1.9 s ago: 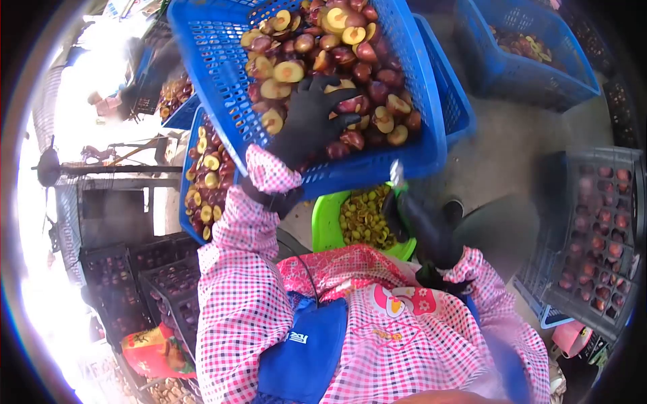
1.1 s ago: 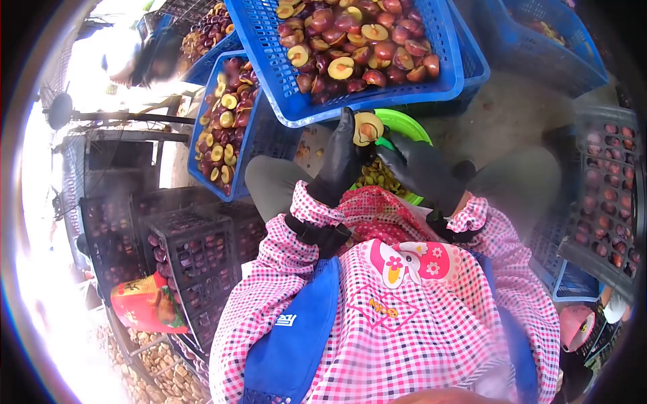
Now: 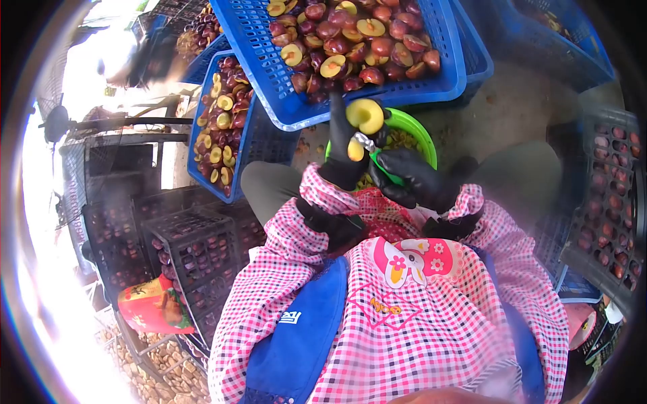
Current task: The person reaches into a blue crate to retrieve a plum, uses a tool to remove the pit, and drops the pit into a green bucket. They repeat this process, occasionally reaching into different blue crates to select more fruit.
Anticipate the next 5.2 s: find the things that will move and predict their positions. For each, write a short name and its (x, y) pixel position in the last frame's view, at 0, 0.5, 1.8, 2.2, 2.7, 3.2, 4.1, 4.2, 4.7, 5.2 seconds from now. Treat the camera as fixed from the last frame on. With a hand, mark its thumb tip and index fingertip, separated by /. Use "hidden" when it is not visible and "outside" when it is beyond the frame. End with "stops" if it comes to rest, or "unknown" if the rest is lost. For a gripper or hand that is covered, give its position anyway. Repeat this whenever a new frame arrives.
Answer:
green-handled pitting tool: (375, 155) (386, 124) (393, 150) (378, 150) (408, 112) (392, 122) (371, 168) (373, 160) (405, 109) (389, 125)
plum half: (365, 116) (339, 88) (367, 157) hidden hidden hidden hidden hidden hidden hidden
plum half: hidden (353, 60) (382, 120) (221, 91) hidden hidden hidden hidden hidden hidden
plum half: hidden hidden hidden hidden (376, 76) (378, 108) (320, 75) (321, 78) (338, 82) (364, 148)
plum half: hidden hidden hidden hidden hidden hidden hidden hidden (362, 68) (373, 114)
left hand: (321, 90)/(369, 97) (363, 66)/(344, 56) (356, 102)/(386, 102) (236, 90)/(220, 88) (381, 72)/(381, 56) (355, 81)/(384, 95) (299, 42)/(332, 55) (331, 44)/(333, 57) (363, 75)/(354, 68) (353, 96)/(375, 100)
right hand: (382, 156)/(383, 182) (389, 137)/(381, 136) (394, 145)/(387, 173) (385, 158)/(385, 178) (409, 130)/(398, 140) (389, 134)/(391, 128) (383, 169)/(380, 189) (382, 170)/(376, 182) (403, 126)/(394, 128) (388, 139)/(393, 136)

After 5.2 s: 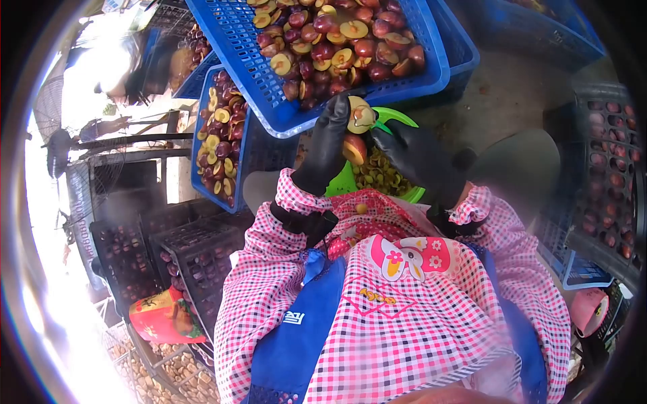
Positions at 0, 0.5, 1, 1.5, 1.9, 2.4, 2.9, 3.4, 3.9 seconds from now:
green-handled pitting tool: (377, 123) (372, 137) (366, 146) (376, 119) (391, 104) (383, 116) (382, 122) (382, 136) (390, 116)
plum half: (354, 148) (356, 160) (254, 148) hidden hidden hidden hidden hidden hidden
plum half: (360, 114) (365, 123) (241, 117) hidden hidden hidden hidden hidden hidden
plum half: hidden hidden hidden hidden hidden (366, 108) (371, 111) (380, 101) hidden
left hand: (338, 98)/(361, 100) (346, 99)/(373, 108) (235, 120)/(232, 113) (343, 64)/(341, 48) (350, 65)/(351, 60) (352, 95)/(373, 95) (347, 89)/(375, 94) (345, 73)/(388, 87) (357, 37)/(354, 18)
right hand: (376, 137)/(382, 134) (376, 137)/(379, 159) (373, 148)/(377, 177) (386, 133)/(379, 150) (389, 120)/(382, 133) (380, 130)/(383, 125) (379, 132)/(380, 135) (390, 134)/(394, 167) (392, 130)/(380, 135)

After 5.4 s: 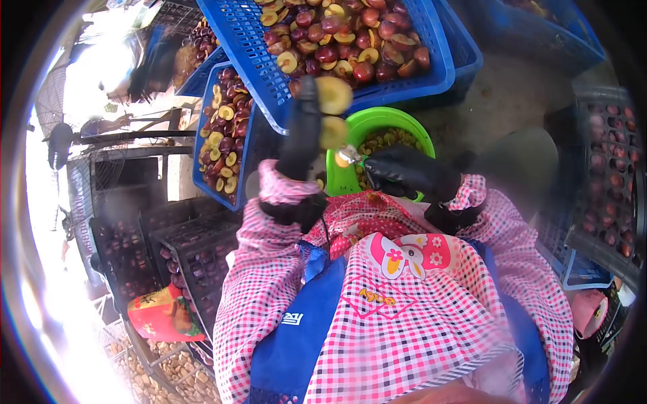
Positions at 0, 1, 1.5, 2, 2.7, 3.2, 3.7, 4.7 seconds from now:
green-handled pitting tool: (359, 161) (384, 106) (386, 117) (377, 149) (395, 106) (385, 118) (385, 123) (349, 137)
plum half: hidden (358, 88) (372, 106) (369, 63) (352, 74) (351, 135) (364, 148) hidden
plum half: hidden hidden hidden hidden (375, 55) (360, 105) (370, 115) hidden
left hand: (300, 82)/(324, 94) (355, 71)/(371, 74) (351, 77)/(384, 95) (347, 29)/(385, 59) (379, 56)/(379, 40) (352, 102)/(365, 96) (347, 92)/(376, 104) (208, 146)/(206, 146)
right hand: (374, 179)/(370, 178) (385, 121)/(385, 113) (380, 128)/(380, 129) (388, 151)/(388, 181) (395, 121)/(395, 118) (387, 131)/(390, 131) (382, 135)/(383, 132) (357, 149)/(370, 170)

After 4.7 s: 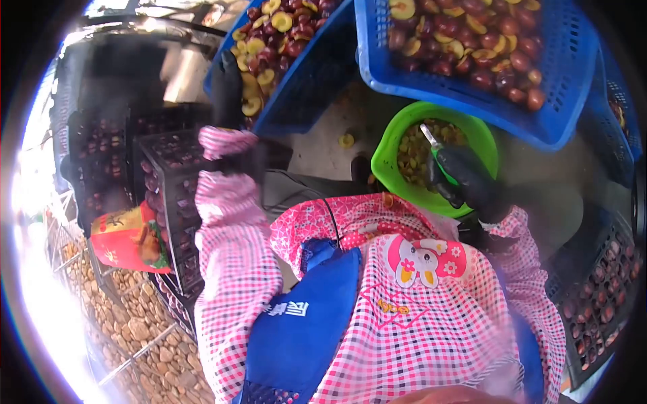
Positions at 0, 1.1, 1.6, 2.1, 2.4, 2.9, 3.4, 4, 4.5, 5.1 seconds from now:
green-handled pitting tool: (436, 147) (426, 179) (483, 165) (491, 147) (494, 158) (487, 174) (466, 188) (508, 150) (487, 156) (464, 185)
plum half: (347, 140) (259, 43) hidden hidden hidden hidden hidden hidden hidden hidden
plum half: hidden hidden hidden (490, 119) (491, 147) (496, 164) (492, 77) (485, 149) (459, 172) (437, 159)
plum half: hidden hidden hidden hidden hidden hidden hidden (519, 136) (485, 145) (470, 125)
left hand: (240, 58)/(235, 56) (273, 52)/(259, 33) (485, 21)/outside (497, 92)/(501, 102) (496, 105)/(505, 128) (519, 123)/(509, 154) (519, 83)/(516, 70) (519, 119)/(511, 133) (493, 111)/(489, 136) (474, 86)/(464, 118)
right hand: (439, 168)/(437, 192) (427, 192)/(421, 197) (476, 178)/(462, 169) (488, 164)/(485, 159) (488, 174)/(486, 163) (488, 184)/(473, 205) (474, 207)/(455, 200) (502, 165)/(498, 155) (480, 171)/(477, 159) (472, 207)/(452, 215)

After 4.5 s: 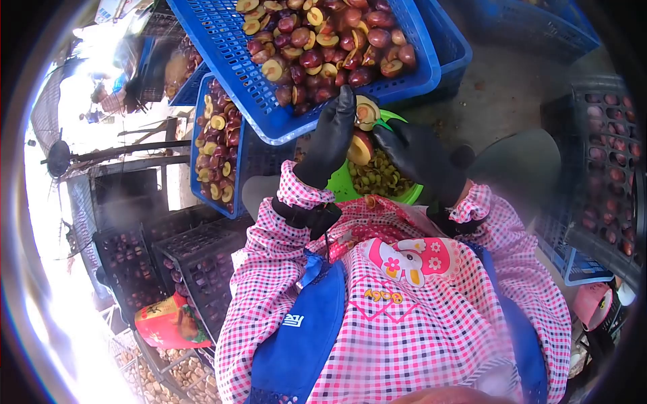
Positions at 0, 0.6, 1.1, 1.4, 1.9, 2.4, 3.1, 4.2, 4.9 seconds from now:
green-handled pitting tool: (380, 120) (357, 154) (369, 134) (375, 125) (395, 97) (367, 127) (364, 134) (371, 118) (370, 115)
plum half: (360, 148) (339, 150) hidden hidden hidden hidden hidden hidden hidden
plum half: (365, 113) (345, 109) hidden hidden hidden hidden hidden hidden hidden
plum half: hidden hidden hidden hidden (350, 72) (350, 121) (360, 118) hidden hidden
left hand: (340, 87)/(371, 105) (319, 83)/(343, 108) (322, 70)/(323, 56) (322, 95)/(313, 94) (342, 63)/(355, 72) (324, 99)/(357, 107) (328, 97)/(359, 99) (327, 56)/(317, 46) (327, 87)/(362, 93)
right hand: (377, 135)/(380, 129) (370, 164)/(373, 183) (396, 167)/(383, 152) (395, 137)/(388, 153) (403, 115)/(387, 124) (368, 142)/(374, 137) (369, 138)/(370, 158) (371, 135)/(365, 128) (366, 126)/(370, 131)

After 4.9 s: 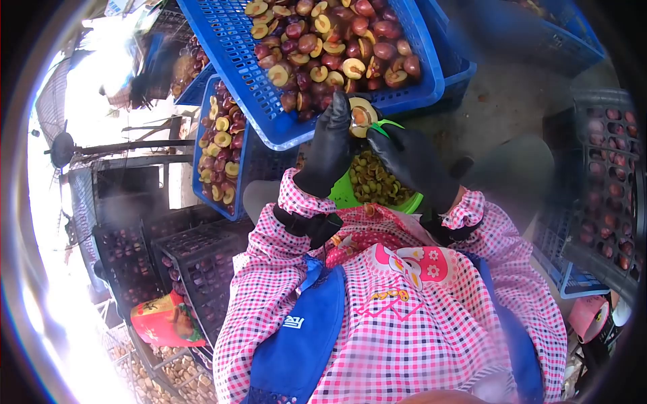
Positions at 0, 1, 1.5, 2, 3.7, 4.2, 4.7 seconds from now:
green-handled pitting tool: (375, 125) (371, 142) (423, 77) (432, 72) (353, 167) (360, 160) (379, 113)
plum half: (361, 117) hidden hidden (343, 93) hidden hidden hidden
plum half: hidden hidden hidden (372, 73) (215, 114) hidden hidden
left hand: (334, 95)/(367, 102) (354, 72)/(349, 57) (355, 72)/(346, 68) (361, 76)/(366, 77) (194, 104)/(221, 113) (319, 70)/(324, 60) (343, 81)/(354, 82)
right hand: (371, 136)/(374, 140) (376, 152)/(376, 171) (424, 88)/(411, 101) (421, 83)/(420, 85) (358, 173)/(369, 196) (362, 172)/(365, 167) (380, 130)/(382, 124)

